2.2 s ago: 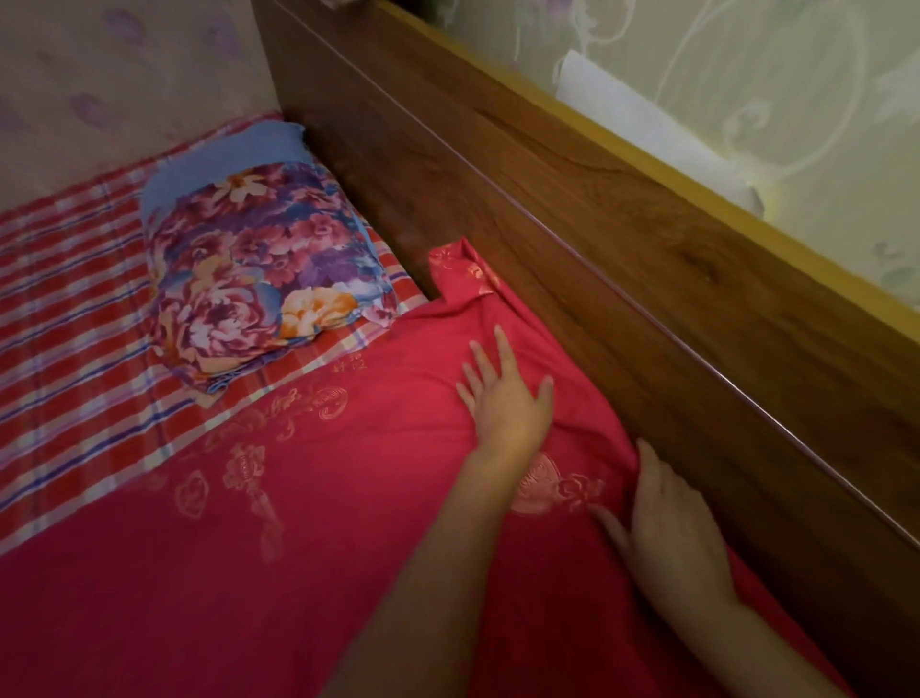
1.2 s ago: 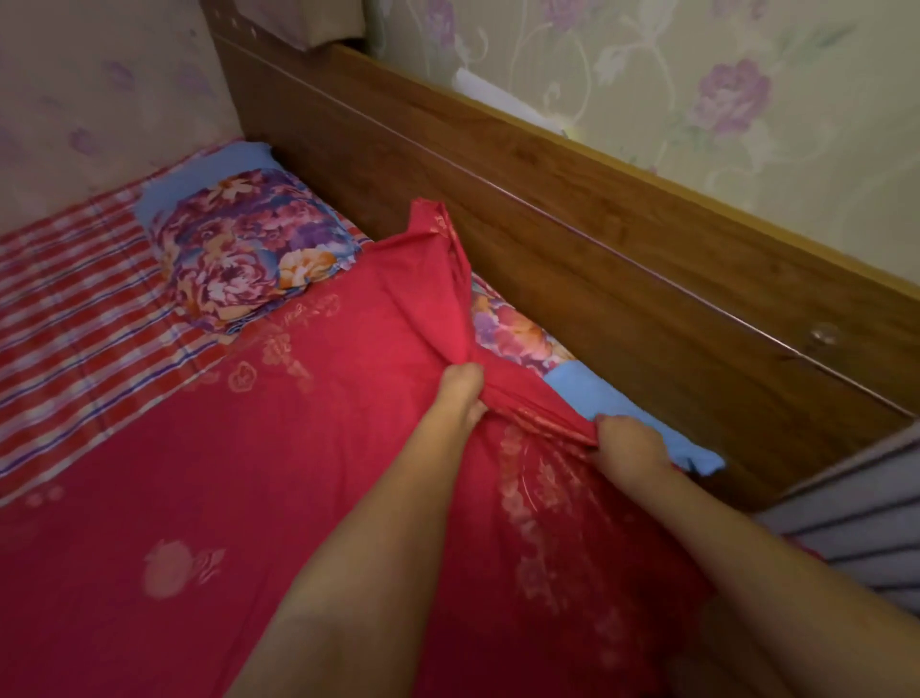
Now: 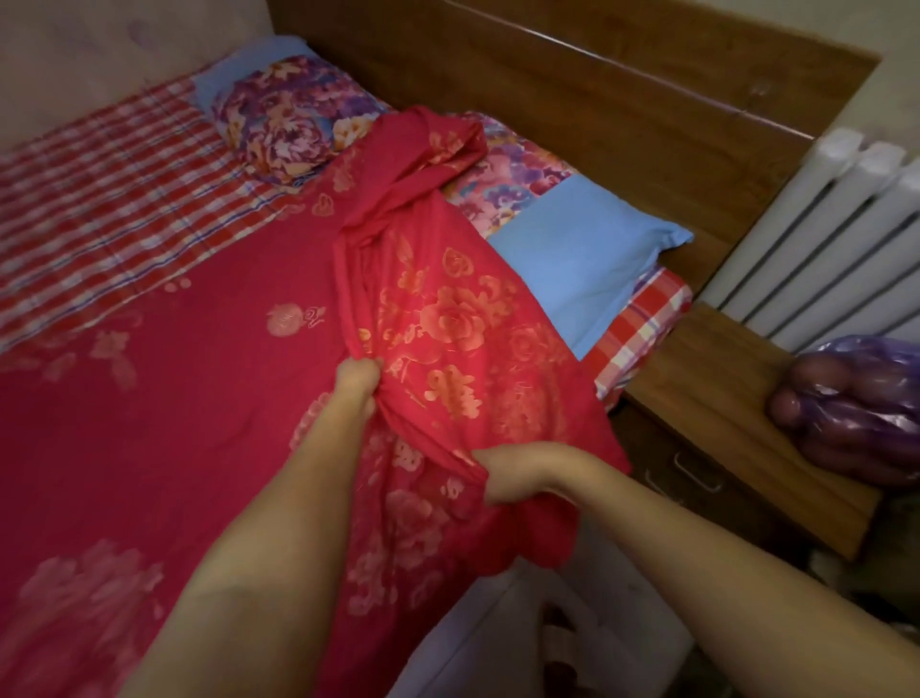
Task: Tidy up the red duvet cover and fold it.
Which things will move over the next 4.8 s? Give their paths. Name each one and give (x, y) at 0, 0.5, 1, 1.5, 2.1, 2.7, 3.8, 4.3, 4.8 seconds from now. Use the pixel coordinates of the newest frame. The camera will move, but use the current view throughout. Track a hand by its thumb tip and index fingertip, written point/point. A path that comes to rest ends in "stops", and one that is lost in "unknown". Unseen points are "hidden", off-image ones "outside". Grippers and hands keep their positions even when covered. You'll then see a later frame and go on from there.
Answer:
red duvet cover with gold floral print: (309, 381) (97, 563) (68, 626) (29, 673) outside outside outside outside outside
left hand: (381, 367)/(375, 357) outside outside outside outside outside outside outside outside
right hand: (475, 502)/(466, 494) outside outside outside outside outside outside outside outside

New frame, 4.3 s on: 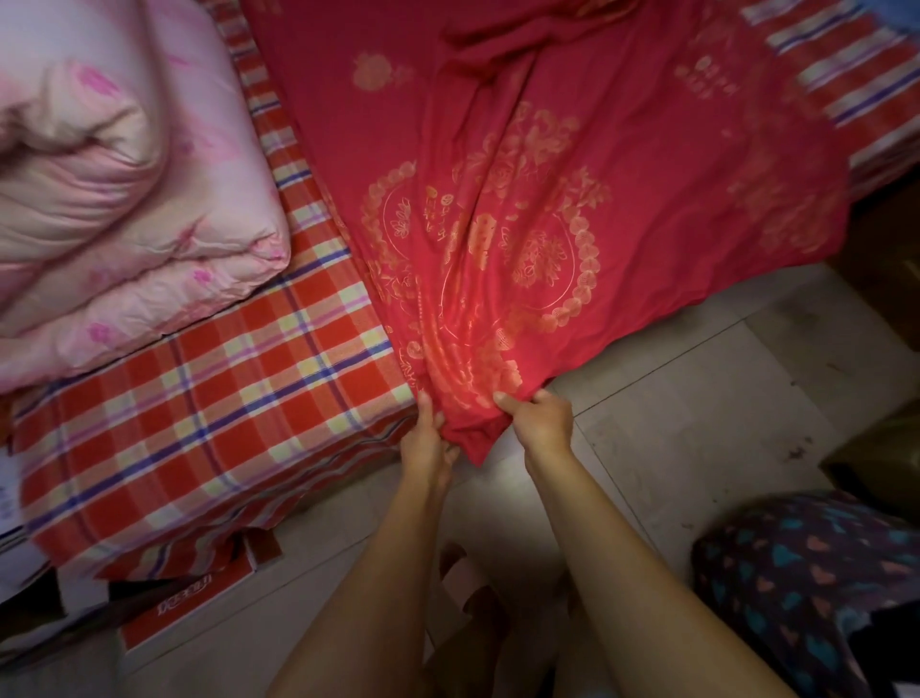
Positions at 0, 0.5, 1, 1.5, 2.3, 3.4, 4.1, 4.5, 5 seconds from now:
red duvet cover with gold floral print: (532, 158) (533, 153) (533, 162) (535, 162) (558, 166) (598, 123) (600, 107) (610, 114) (630, 107)
left hand: (440, 393)/(449, 401) (477, 427)/(461, 418) (482, 442)/(479, 429) (474, 396)/(498, 398) (483, 416)/(487, 405) (484, 392)/(455, 379) (512, 354)/(534, 372) (610, 322)/(611, 325) (722, 242)/(690, 264)
right hand: (494, 391)/(502, 395) (522, 373)/(522, 348) (533, 410)/(529, 379) (496, 429)/(486, 424) (568, 380)/(577, 385) (581, 315)/(553, 333) (615, 307)/(618, 312) (693, 256)/(672, 264) (713, 255)/(704, 258)

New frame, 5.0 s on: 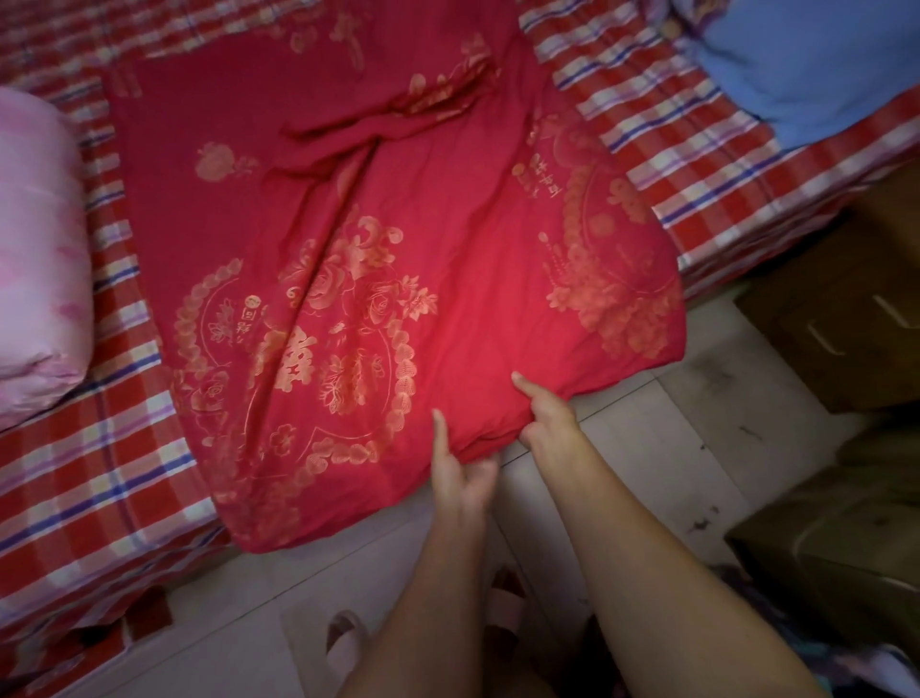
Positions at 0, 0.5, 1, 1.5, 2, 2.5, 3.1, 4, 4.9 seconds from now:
red duvet cover with gold floral print: (388, 237) (408, 233) (406, 219) (401, 202) (445, 201) (442, 212) (411, 187) (292, 208) (283, 187)
left hand: (446, 398)/(464, 394) (449, 401)/(461, 388) (576, 339)/(578, 327) (578, 362)/(578, 353) (605, 398)/(588, 390) (604, 431)/(601, 418) (291, 347)/(243, 360) (234, 308)/(232, 321) (227, 292)/(193, 288)
right hand: (503, 376)/(506, 374) (632, 320)/(618, 321) (618, 316)/(625, 313) (701, 304)/(699, 314) (772, 272)/(753, 279) (771, 305)/(750, 320) (435, 262)/(433, 234) (231, 176)/(232, 178) (200, 234)/(177, 225)

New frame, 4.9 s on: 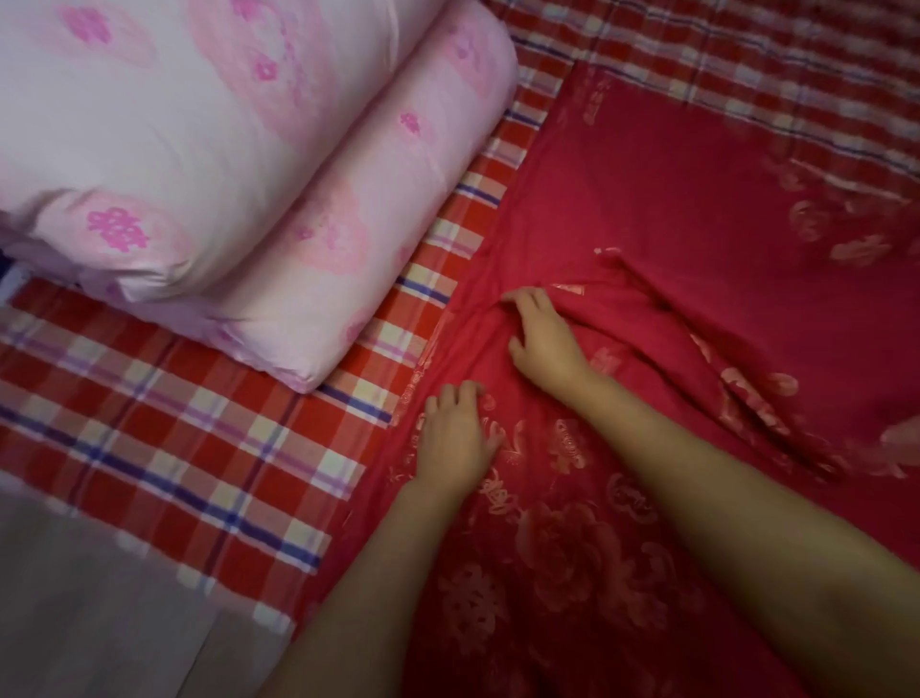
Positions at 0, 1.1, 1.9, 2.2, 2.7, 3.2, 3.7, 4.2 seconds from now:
red duvet cover with gold floral print: (661, 410) (732, 350) (679, 284) (675, 246) (675, 268) (696, 268) (719, 294) (773, 322)
left hand: (492, 431)/(466, 390) (595, 258)/(578, 256) (606, 241)/(542, 228) (574, 233)/(550, 243) (590, 205)/(534, 205) (621, 110)/(606, 69) (652, 186)/(604, 120) (788, 274)/(783, 187)
right hand: (526, 348)/(514, 314) (785, 119)/(770, 136) (685, 97)/(689, 96) outside (638, 109)/(638, 92) (784, 145)/(777, 145) (830, 185)/(831, 157) outside

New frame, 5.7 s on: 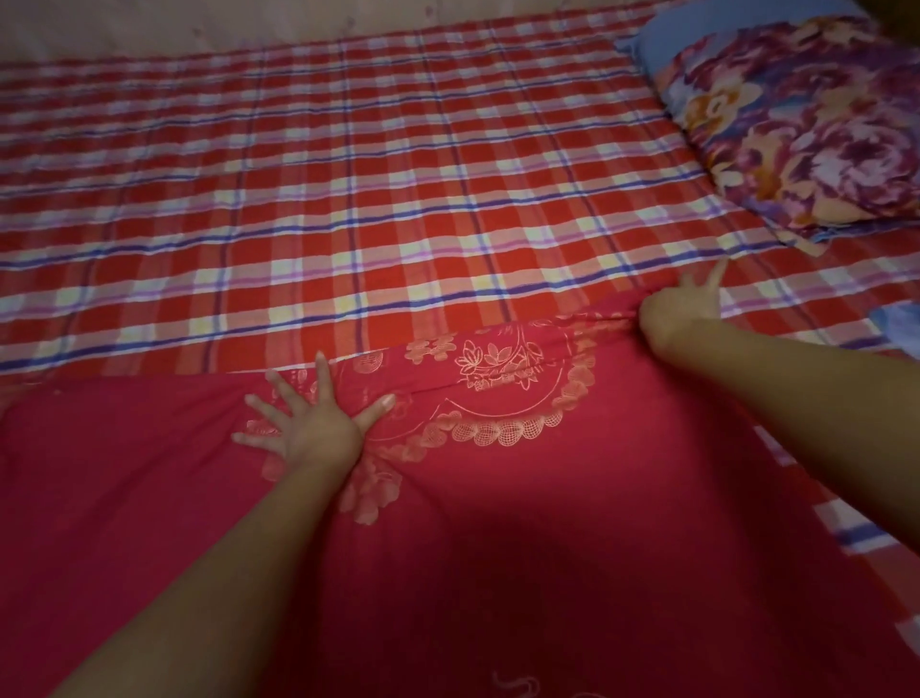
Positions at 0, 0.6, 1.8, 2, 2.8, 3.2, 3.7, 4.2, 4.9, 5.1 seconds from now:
red duvet cover with gold floral print: (474, 547) (448, 576) outside outside outside outside outside hidden hidden hidden
left hand: (391, 391)/(320, 352) (346, 361)/(325, 366) outside/(246, 620) outside/(243, 618) outside unknown
right hand: (657, 309)/(663, 320) (490, 420)/(488, 372) (421, 580)/(451, 502) (434, 582)/(462, 508) outside unknown

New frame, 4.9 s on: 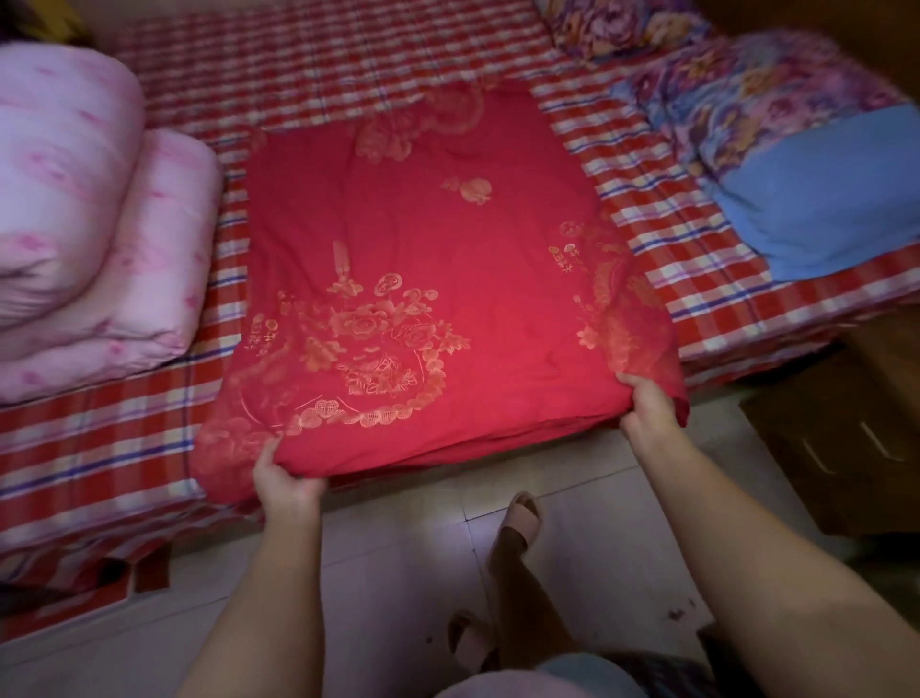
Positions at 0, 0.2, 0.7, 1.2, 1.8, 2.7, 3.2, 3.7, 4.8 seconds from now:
red duvet cover with gold floral print: (431, 288) (425, 300) (435, 317) (426, 299) (435, 317) (437, 300) (441, 300) (454, 302) (445, 308)
left hand: (290, 430)/(294, 417) (276, 462)/(279, 445) (248, 464)/(254, 436) (253, 380)/(255, 372) (339, 489)/(339, 492) (505, 472)/(504, 499) (495, 402)/(491, 425) (562, 444)/(570, 477) (567, 433)/(571, 428)
right hand: (609, 374)/(630, 368) (632, 393)/(657, 388) (673, 387)/(679, 384) (681, 306)/(674, 309) (648, 448)/(645, 451) (623, 503)/(624, 474) (611, 412)/(615, 394) (625, 456)/(621, 442) (595, 390)/(604, 370)

